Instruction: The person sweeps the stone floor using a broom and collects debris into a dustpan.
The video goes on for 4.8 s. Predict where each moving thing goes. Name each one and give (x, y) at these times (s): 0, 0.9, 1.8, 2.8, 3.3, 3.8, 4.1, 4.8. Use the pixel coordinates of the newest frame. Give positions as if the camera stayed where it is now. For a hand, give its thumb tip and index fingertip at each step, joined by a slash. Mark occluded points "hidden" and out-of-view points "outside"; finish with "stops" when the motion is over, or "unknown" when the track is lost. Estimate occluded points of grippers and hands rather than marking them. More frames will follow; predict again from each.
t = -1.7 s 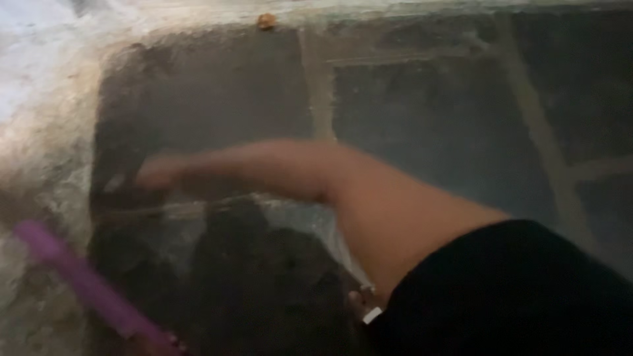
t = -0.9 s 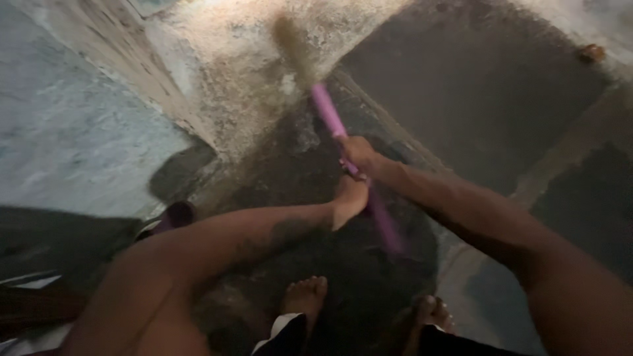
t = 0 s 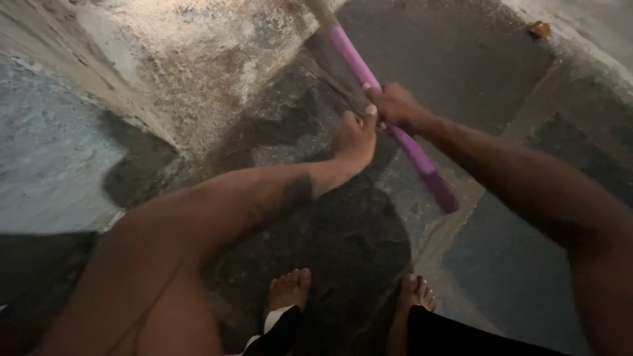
grass broom with pink handle: (356, 64) (321, 71) (349, 59) (349, 97) outside (328, 54) (399, 13) outside
left hand: (373, 107)/(361, 124) (393, 97)/(375, 110) (387, 157)/(389, 139) (382, 166)/(380, 157) (372, 163)/(370, 158) (389, 166)/(385, 156) (398, 155)/(387, 145) (323, 111)/(316, 100)
right hand: (368, 91)/(372, 106) (362, 60)/(373, 49) (397, 199)/(410, 194) (384, 98)/(394, 101) (482, 29)/(491, 48) (363, 74)/(375, 74) (410, 42)/(421, 50) (355, 16)/(365, 28)

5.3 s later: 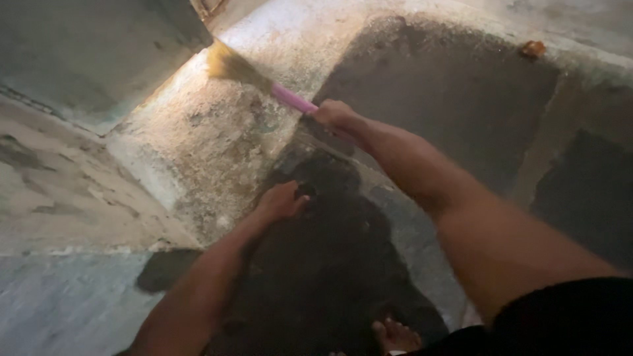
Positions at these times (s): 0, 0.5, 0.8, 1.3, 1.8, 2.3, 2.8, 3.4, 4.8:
grass broom with pink handle: (292, 100) (282, 97) (280, 92) (295, 79) (288, 91) (284, 78) (289, 80) (305, 72) (303, 67)
left hand: (307, 198)/(300, 189) (282, 165)/(276, 159) (289, 153)/(279, 152) (300, 122)/(287, 118) (279, 126)/(271, 120) (298, 124)/(287, 120) (289, 115)/(274, 114) (287, 114)/(272, 109) (275, 111)/(270, 117)
right hand: (309, 109)/(319, 115) (289, 113)/(295, 117) (279, 116)/(287, 121) (294, 103)/(299, 112) (297, 113)/(301, 126) (290, 101)/(290, 112) (292, 94)/(288, 109) (298, 88)/(296, 102) (303, 82)/(298, 96)

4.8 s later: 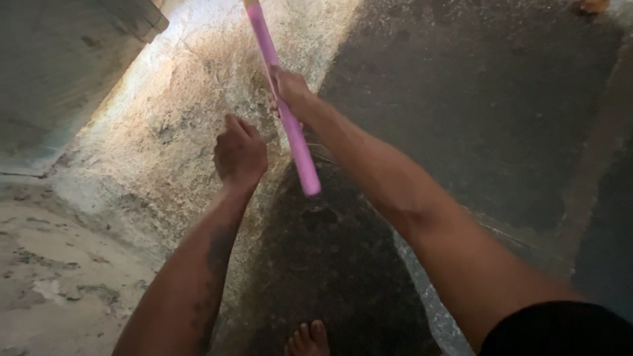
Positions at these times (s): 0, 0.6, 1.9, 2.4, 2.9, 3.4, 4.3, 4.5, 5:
grass broom with pink handle: (267, 47) (274, 44) (287, 74) (321, 53) (308, 53) (304, 75) (311, 58) (309, 50) (318, 57)
left hand: (246, 121)/(241, 126) (245, 121)/(245, 131) (258, 121)/(248, 130) (271, 123)/(258, 128) (286, 116)/(270, 122) (287, 110)/(268, 114) (276, 115)/(258, 118) (272, 115)/(253, 119) (276, 116)/(258, 121)
right hand: (272, 67)/(269, 85) (268, 77)/(265, 89) (286, 105)/(287, 114) (316, 79)/(311, 94) (310, 75)/(304, 94) (310, 100)/(306, 120) (311, 73)/(301, 90) (307, 72)/(299, 87) (310, 76)/(302, 93)

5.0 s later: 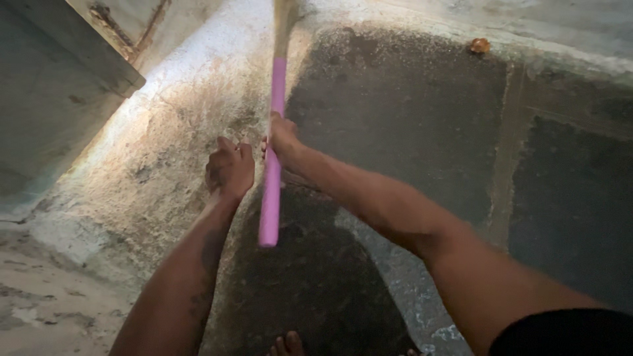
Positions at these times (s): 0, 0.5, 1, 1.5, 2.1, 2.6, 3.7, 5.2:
grass broom with pink handle: (278, 97) (271, 99) (271, 100) (270, 105) (270, 158) (274, 158) (289, 160) (312, 131)
left hand: (243, 142)/(229, 148) (244, 141)/(231, 146) (248, 142)/(232, 146) (248, 132)/(242, 144) (300, 168)/(292, 181) (310, 165)/(288, 170) (319, 167)/(311, 181) (333, 162)/(307, 152)
right hand: (272, 111)/(268, 126) (269, 120)/(265, 134) (272, 119)/(267, 134) (269, 129)/(267, 140) (290, 187)/(293, 182) (291, 191)/(295, 185) (300, 194)/(305, 189) (306, 181)/(312, 179)

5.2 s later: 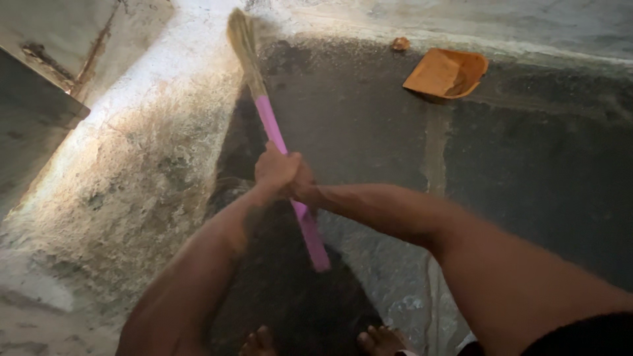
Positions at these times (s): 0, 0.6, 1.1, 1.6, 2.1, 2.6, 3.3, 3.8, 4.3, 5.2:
grass broom with pink handle: (274, 131) (244, 157) (256, 135) (249, 152) (256, 150) (245, 142) (239, 134) (229, 137) stops
left hand: (295, 155)/(271, 149) (278, 161)/(262, 172) (286, 153)/(257, 149) (287, 151)/(263, 166) (289, 160)/(257, 164) (262, 155)/(261, 173) (254, 142)/(244, 161) (245, 147)/(232, 175) (241, 151)/(235, 179) (241, 152)/(244, 178)
right hand: (273, 180)/(279, 178) (267, 190)/(272, 187) (273, 175)/(276, 167) (279, 175)/(282, 176) (276, 181)/(282, 183) (255, 163)/(261, 165) (243, 155)/(248, 158) (231, 165)/(247, 155) (238, 171)/(225, 164) (233, 173)/(234, 169)

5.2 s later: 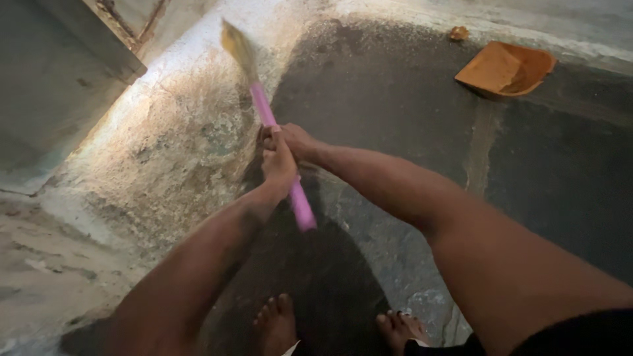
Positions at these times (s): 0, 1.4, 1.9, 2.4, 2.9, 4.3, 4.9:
grass broom with pink handle: (266, 113) (260, 112) (293, 90) (289, 78) (318, 91) (343, 99) (335, 106)
left hand: (276, 126)/(277, 152) (279, 134)/(263, 152) (300, 131)/(281, 139) (305, 93)/(283, 112) (325, 128)/(300, 136) (355, 148)/(330, 154) (348, 148)/(324, 158)
right hand: (267, 146)/(267, 143) (262, 148)/(263, 147) (279, 133)/(282, 129) (283, 107)/(280, 109) (300, 128)/(301, 126) (332, 148)/(332, 143) (325, 151)/(324, 144)

